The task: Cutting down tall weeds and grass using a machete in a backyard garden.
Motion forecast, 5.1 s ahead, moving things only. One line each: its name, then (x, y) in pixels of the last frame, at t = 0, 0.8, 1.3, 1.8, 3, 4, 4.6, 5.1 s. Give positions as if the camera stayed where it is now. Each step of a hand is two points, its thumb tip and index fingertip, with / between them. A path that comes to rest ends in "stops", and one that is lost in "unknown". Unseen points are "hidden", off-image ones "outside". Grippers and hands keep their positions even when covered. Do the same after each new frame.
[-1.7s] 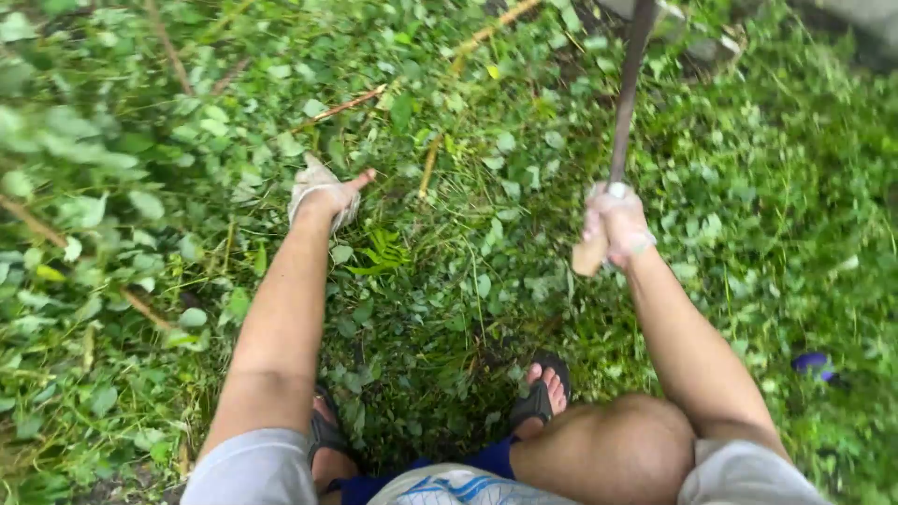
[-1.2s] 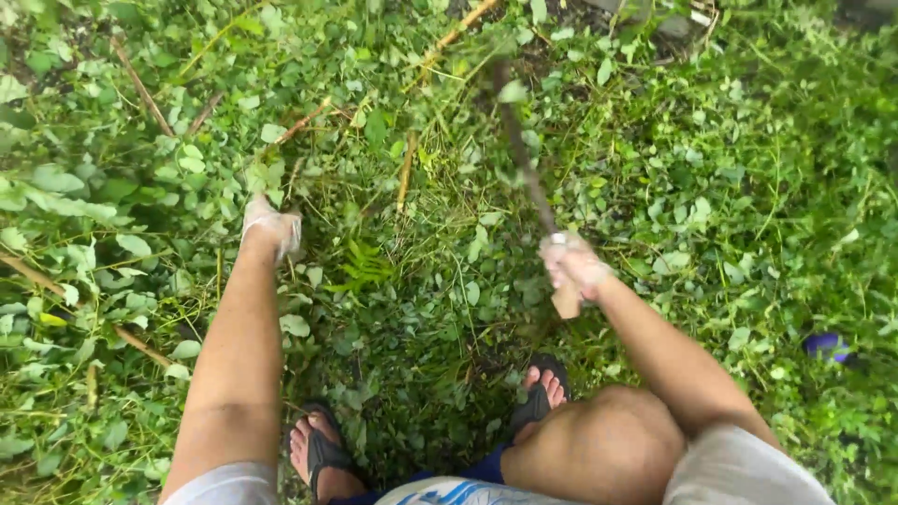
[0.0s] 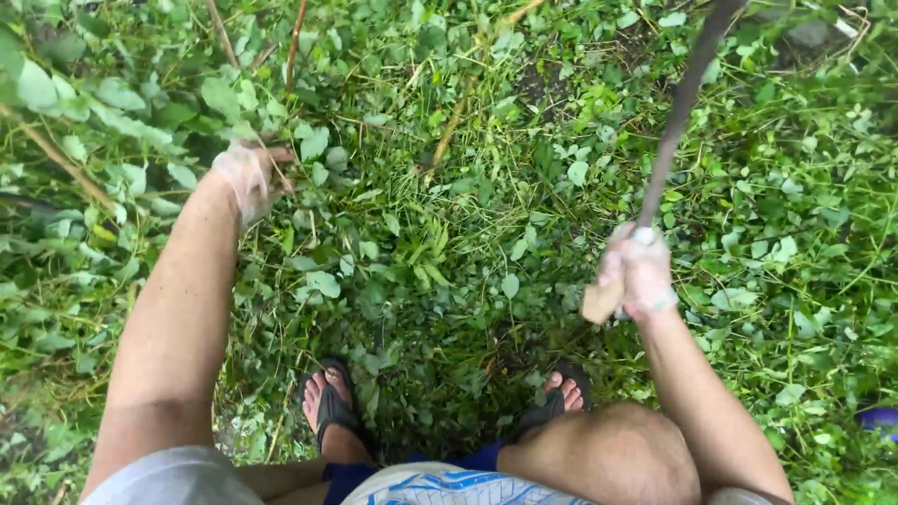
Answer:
machete with wooden handle: (666, 154) (486, 73) (415, 121) (488, 88) (515, 266) (636, 201) (626, 187) (605, 186)
thin reddish leafy branch: (288, 91) (175, 136) (40, 207) outside hidden hidden hidden hidden
thick yellow-brown stalk: (516, 17) (516, 17) (516, 17) (516, 17) hidden (444, 83) (385, 74) (342, 55)
left hand: (280, 195)/(281, 181) (222, 171)/(214, 177) (113, 272)/(109, 220) outside (461, 154)/(435, 150) (421, 156)/(395, 148) (356, 156)/(346, 139) (323, 140)/(314, 119)
right hand: (609, 238)/(610, 240) (463, 149)/(475, 142) (437, 205)/(439, 206) (489, 169)/(495, 168) (518, 312)/(520, 321) (583, 251)/(586, 258) (572, 243)/(576, 241) (582, 260)/(588, 257)

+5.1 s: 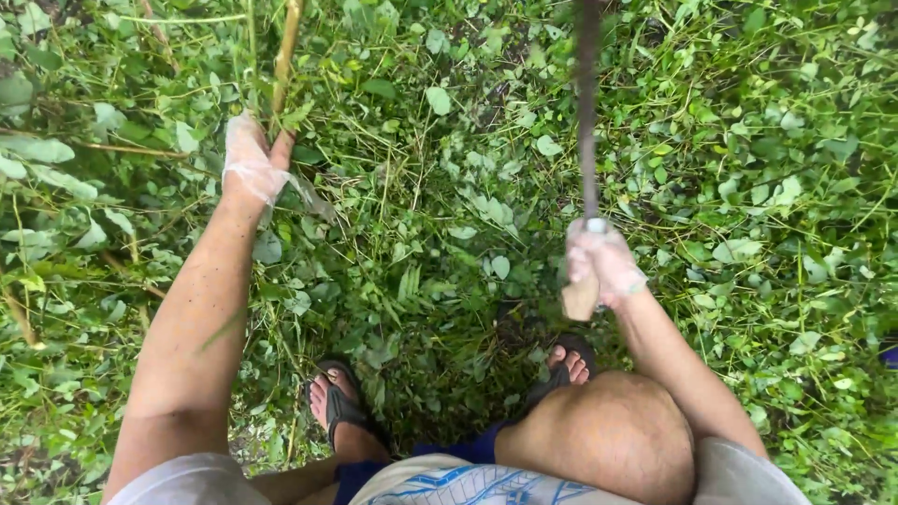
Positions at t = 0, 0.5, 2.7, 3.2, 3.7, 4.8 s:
machete with wooden handle: (586, 151) (528, 160) (340, 283) (375, 107) (371, 68) (328, 131)
thick yellow-brown stalk: (286, 49) (253, 55) hidden (90, 120) (64, 149) (61, 174)
left hand: (288, 142)/(276, 120) (269, 151)/(242, 135) (174, 157)/(154, 105) (113, 133)/(96, 132) (72, 189)/(85, 192) (54, 210)/(77, 211)
right hand: (571, 231)/(577, 228) (545, 252)/(548, 249) (370, 322)/(360, 316) (369, 206)/(367, 206) (377, 175)/(388, 183) (372, 209)/(377, 212)

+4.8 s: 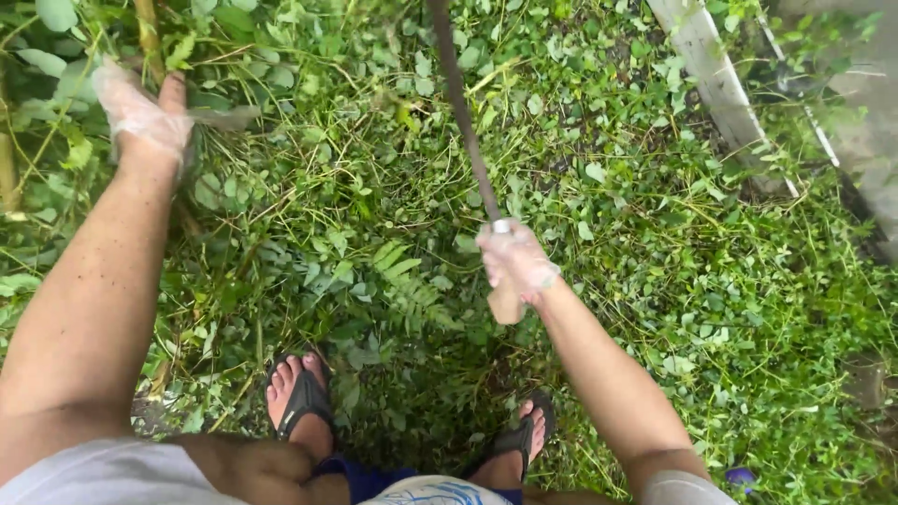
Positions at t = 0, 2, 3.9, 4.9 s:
machete with wooden handle: (473, 154) (435, 234) (703, 270) (499, 294)
thick yellow-brown stalk: (149, 35) outside stops
bundle of cut leafy weeds and vines: hidden (352, 112) (352, 112) (458, 102)
left hand: (122, 69)/(119, 76) (174, 56)/(186, 63) (524, 269)/(543, 204) (458, 89)/(443, 55)
right hand: (473, 238)/(481, 244) (435, 289)/(436, 285) (637, 313)/(640, 327) (460, 366)/(457, 369)

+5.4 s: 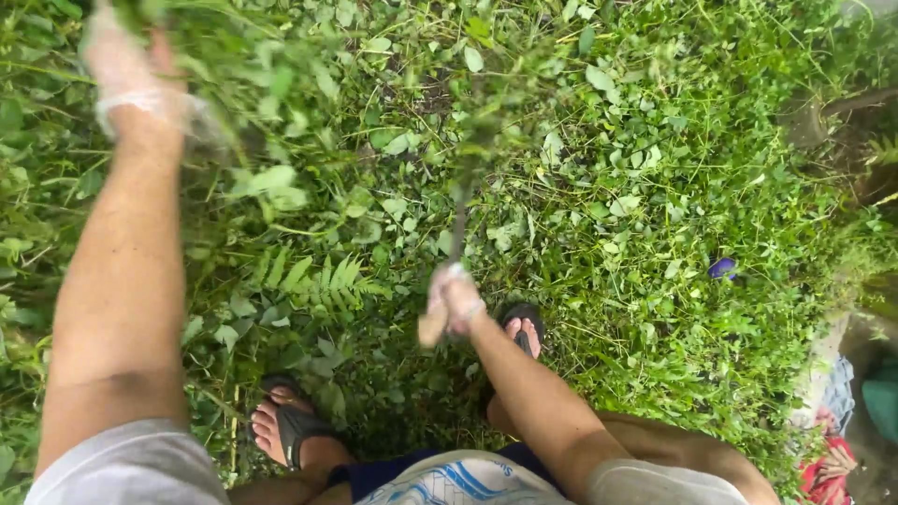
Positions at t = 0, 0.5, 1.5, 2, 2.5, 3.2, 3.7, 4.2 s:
machete with wooden handle: (462, 217) (489, 128) (333, 164) (315, 184) (256, 124) (211, 54) (198, 85) (259, 132)
bundle of cut leafy weeds and vines: (196, 77) (89, 115) (54, 70) (4, 124) (7, 141) outside stops
left hand: (102, 8)/(107, 4) outside (73, 129)/(11, 88) (5, 154)/outside (8, 167)/outside (28, 165)/outside (40, 165)/outside (33, 172)/outside
right hand: (438, 291)/(439, 289) (449, 191)/(444, 205) (386, 224)/(381, 217) (375, 246)/(364, 238) (308, 172)/(296, 174) (295, 133)/(278, 118) (261, 154)/(254, 144) (302, 188)/(292, 186)

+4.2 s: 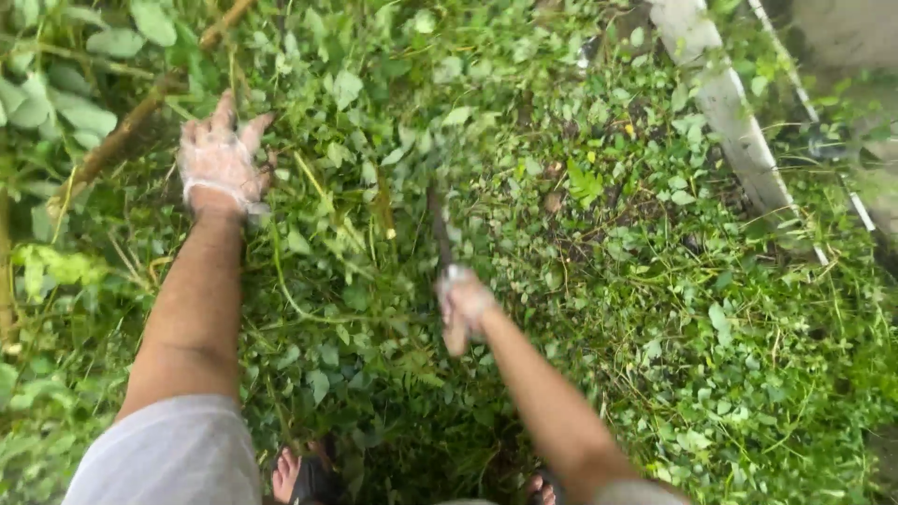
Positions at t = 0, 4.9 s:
machete with wooden handle: (441, 236) (356, 336)
bundle of cut leafy weeds and vines: (274, 154) (189, 187)
left hand: (271, 175)/(265, 110) (93, 130)/(94, 115)
right hand: (444, 294)/(439, 290) (367, 401)/(392, 401)

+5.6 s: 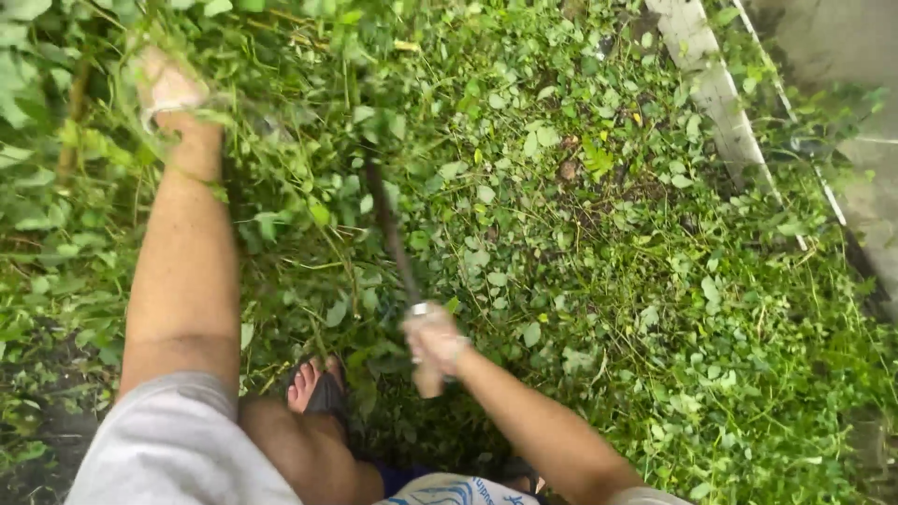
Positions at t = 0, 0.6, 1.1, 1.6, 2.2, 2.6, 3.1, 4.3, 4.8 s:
machete with wooden handle: (394, 245) (424, 246) (512, 206) (575, 179) (434, 303) (602, 251) (577, 203) (452, 174) (580, 109)
bundle of cut leafy weeds and vines: (224, 84) (227, 78) (215, 66) (271, 82) (336, 109) (270, 94) (185, 104) (202, 60) (208, 55)
left hand: (165, 69)/(158, 61) (218, 76)/(183, 48) (211, 34)/(184, 11) (522, 110)/(522, 31) (378, 143)/(378, 132) (286, 109)/(289, 101) (233, 101)/(245, 77) (220, 66)/(190, 48) (238, 87)/(223, 98)
right hand: (406, 322)/(407, 317) (428, 317)/(423, 305) (470, 233)/(451, 242) (538, 254)/(542, 255) (436, 368)/(433, 356) (521, 302)/(535, 298) (522, 262)/(533, 264) (468, 250)/(471, 239) (579, 209)/(584, 202)

